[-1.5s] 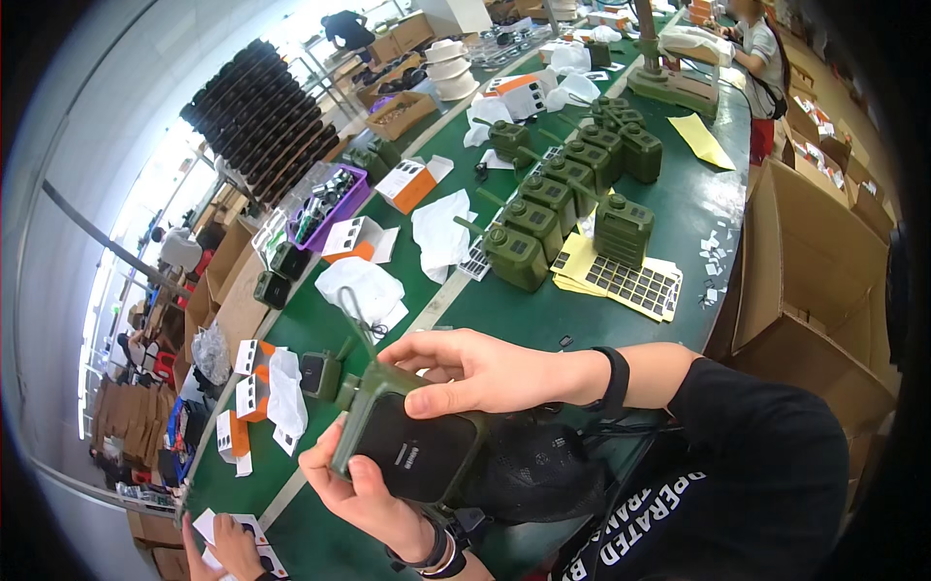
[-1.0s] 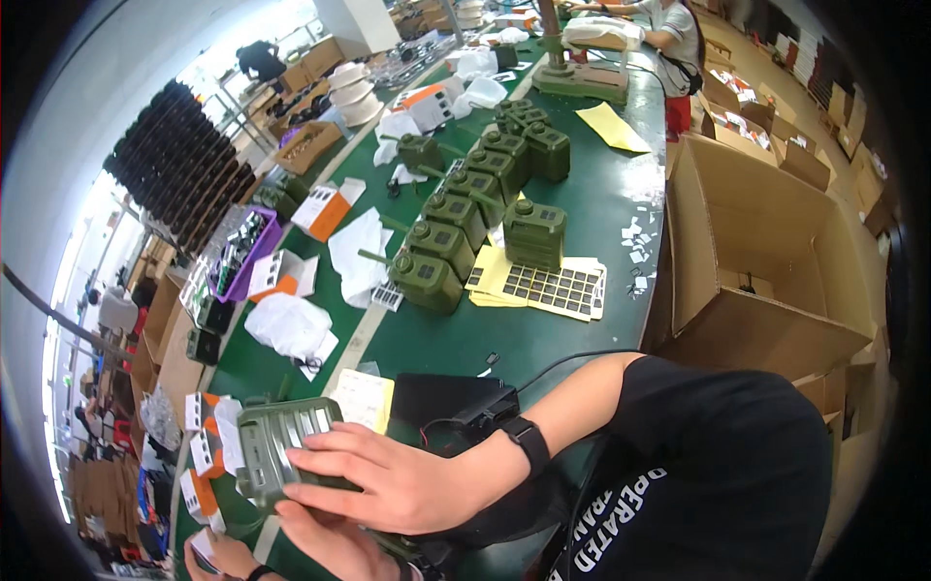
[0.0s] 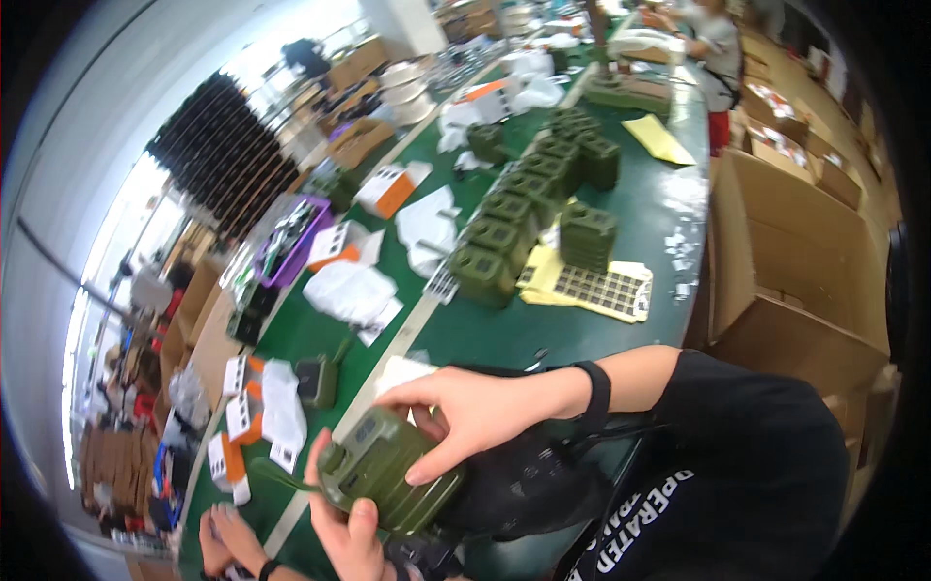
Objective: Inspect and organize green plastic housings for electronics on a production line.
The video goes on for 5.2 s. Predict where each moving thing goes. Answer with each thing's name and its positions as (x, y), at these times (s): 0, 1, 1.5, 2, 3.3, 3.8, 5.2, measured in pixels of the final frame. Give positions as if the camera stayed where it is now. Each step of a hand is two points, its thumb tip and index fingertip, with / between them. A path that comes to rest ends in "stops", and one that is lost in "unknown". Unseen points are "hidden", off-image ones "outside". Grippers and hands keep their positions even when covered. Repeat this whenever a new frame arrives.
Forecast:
green speaker with black grille: (390, 471) (568, 245) stops
green speaker with black grille: (316, 381) (322, 366) (316, 346) (424, 489) (393, 444) (570, 277) (554, 278)
green speaker with black grille: hidden hidden hidden hidden (298, 403) (298, 403) (302, 373)
left hand: (368, 499)/(327, 442) outside/(274, 556) (275, 514)/(245, 478) (429, 520)/(325, 492) (391, 492)/(312, 430) (405, 492)/(375, 455) outside/(258, 574)
right hand: (422, 479)/(376, 414) (334, 403)/(329, 334) (327, 404)/(311, 322) (467, 517)/(375, 399) (436, 436)/(392, 336) (576, 310)/(594, 256) (329, 395)/(310, 339)

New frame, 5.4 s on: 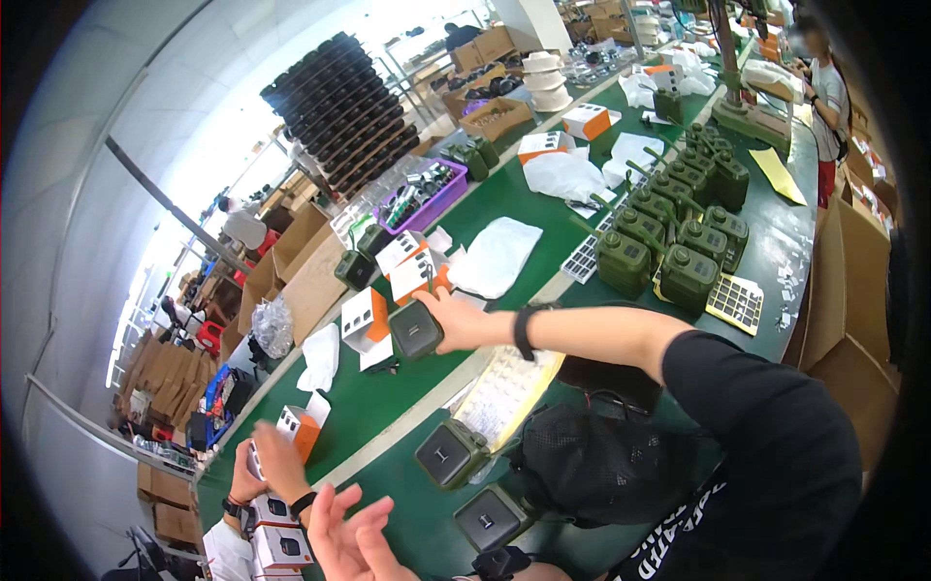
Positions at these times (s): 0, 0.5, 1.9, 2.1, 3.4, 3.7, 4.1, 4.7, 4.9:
green speaker with black grille: (417, 330) (552, 429) (549, 401) (543, 387) (540, 352) (528, 381) (515, 388) (567, 374) (562, 387)
left hand: (358, 524)/(329, 488) (567, 500)/(467, 432) (446, 477)/(463, 387) (420, 419)/(499, 358) (624, 430)/(440, 364) (575, 431)/(446, 361) (554, 448)/(432, 375) (663, 504)/(448, 381) (677, 456)/(457, 382)
right hand: (444, 351)/(419, 295) (596, 429)/(555, 404) (607, 457)/(586, 307) (593, 425)/(558, 292) (583, 370)/(532, 324) (612, 349)/(541, 367) (613, 330)/(539, 376) (607, 411)/(625, 392) (606, 431)/(624, 346)

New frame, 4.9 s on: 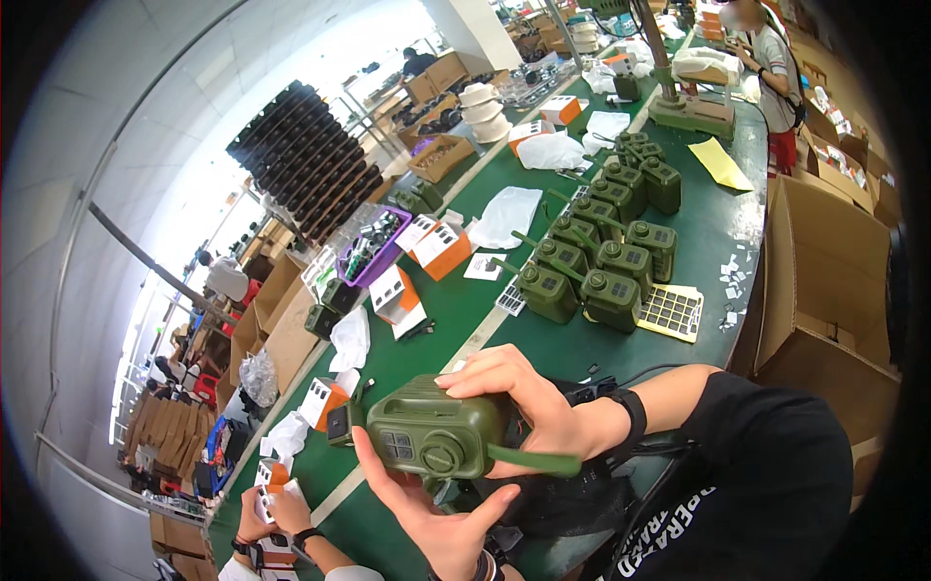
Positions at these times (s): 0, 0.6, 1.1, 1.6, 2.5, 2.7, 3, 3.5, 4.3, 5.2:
green speaker with black grille: (439, 428) (425, 373) (459, 302) (483, 253) stops
green speaker with black grille: (343, 423) (343, 423) (343, 423) (344, 410) (387, 491) (369, 456) (376, 438) (390, 415) (435, 391) (438, 300)
green speaker with black grille: hidden hidden (328, 425) (328, 425) (328, 425) (328, 425) (328, 425) (328, 425) hidden (357, 381)
left hand: (528, 488)/(350, 429) (456, 500)/(385, 446) outside/(362, 525) (384, 561)/(319, 520) (337, 480)/(367, 443) (336, 467)/(367, 426) (364, 453)/(384, 413) (349, 526)/(363, 437) (469, 433)/(389, 402) (366, 574)/(304, 533)
right hand: (483, 462)/(460, 401) (442, 404)/(442, 359) (433, 305)/(426, 265) (377, 422)/(361, 378) (479, 495)/(381, 415) (452, 483)/(386, 368) (434, 486)/(396, 369) (441, 475)/(393, 467) (422, 436)/(407, 367) (372, 393)/(372, 345)

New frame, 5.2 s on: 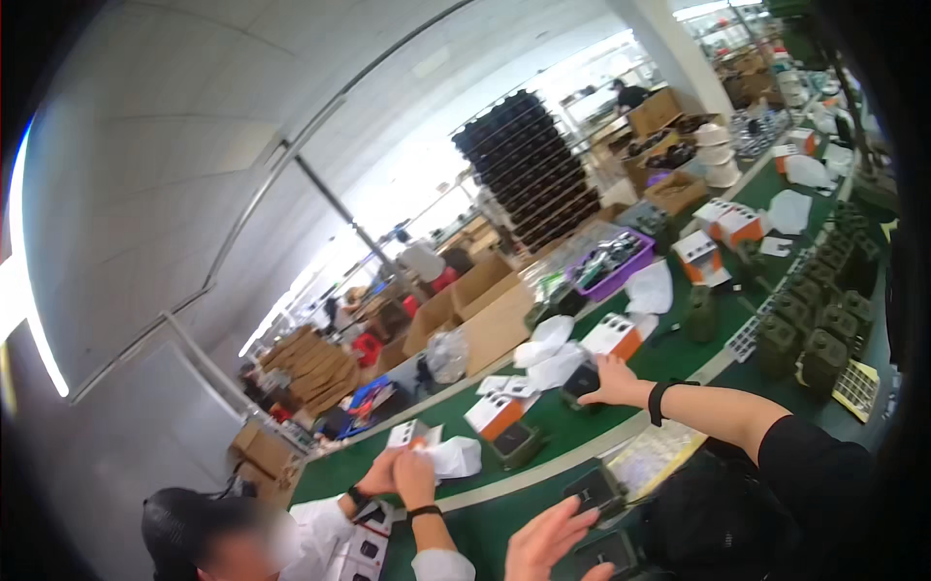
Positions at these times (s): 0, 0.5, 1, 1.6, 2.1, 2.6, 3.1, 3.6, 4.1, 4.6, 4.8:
green speaker with black grille: (583, 382) (584, 389) (601, 539) (659, 485) (676, 432) (706, 395) (695, 440) (666, 433) (701, 413) (794, 411) (801, 402)
left hand: (596, 570)/(532, 513) (628, 550)/(576, 497) (693, 500)/(651, 441) (681, 462)/(652, 424) (604, 443)/(613, 419) (654, 467)/(627, 420) (640, 473)/(629, 435) (659, 435)/(593, 420) (730, 432)/(664, 410) (774, 503)/(763, 444) (763, 533)/(734, 469)
right hand: (579, 401)/(594, 356) (606, 391)/(609, 376) unknown

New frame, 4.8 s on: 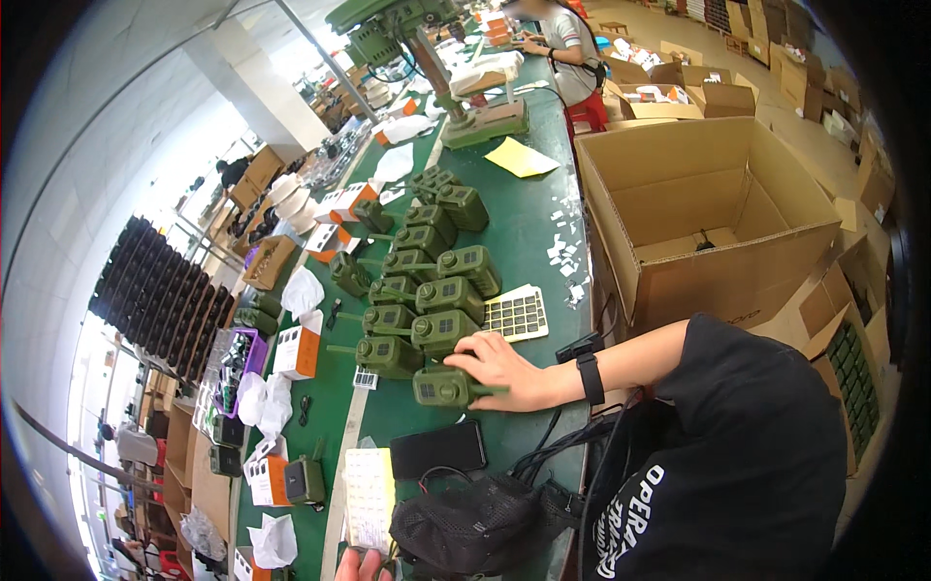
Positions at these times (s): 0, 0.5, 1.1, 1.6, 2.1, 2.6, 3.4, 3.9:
green speaker with black grille: (445, 386) (443, 366) (446, 350) (435, 345) stops
green speaker with black grille: (304, 481) (304, 481) (304, 481) (304, 481) (304, 481) (307, 435) (343, 547) (304, 534)
left hand: outside/(340, 561) outside unknown
right hand: (478, 406)/(451, 363) (463, 385)/(445, 339) (464, 358)/(449, 315) (451, 362)/(437, 300) (304, 434)/(287, 388) (331, 422)/(315, 389) (402, 528)/(286, 509) (373, 525)/(281, 453)

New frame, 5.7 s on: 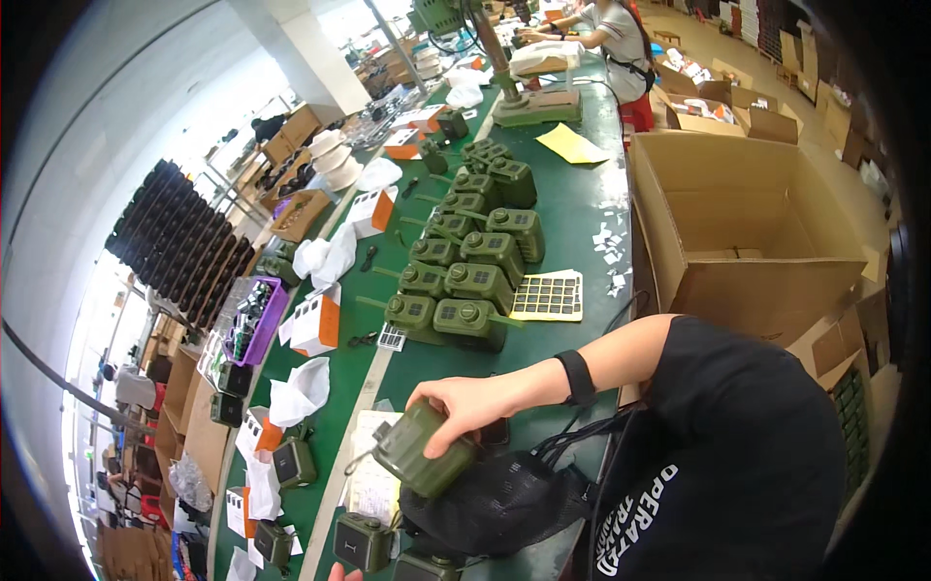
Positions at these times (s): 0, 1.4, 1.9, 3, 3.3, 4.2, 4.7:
green speaker with black grille: (425, 449) (424, 401) stops
green speaker with black grille: (294, 462) (294, 462) (299, 443) (295, 551) (294, 522) (304, 432) (317, 383)
left hand: outside/(336, 570) outside outside (263, 578)/(258, 547) (284, 576)/(261, 533) outside/(287, 566) outside
right hand: (432, 456)/(413, 415) (375, 465)/(334, 405) (317, 464)/(298, 417) (353, 573)/(289, 500) (344, 539)/(292, 533) (316, 451)/(308, 412) (299, 479)/(305, 453)

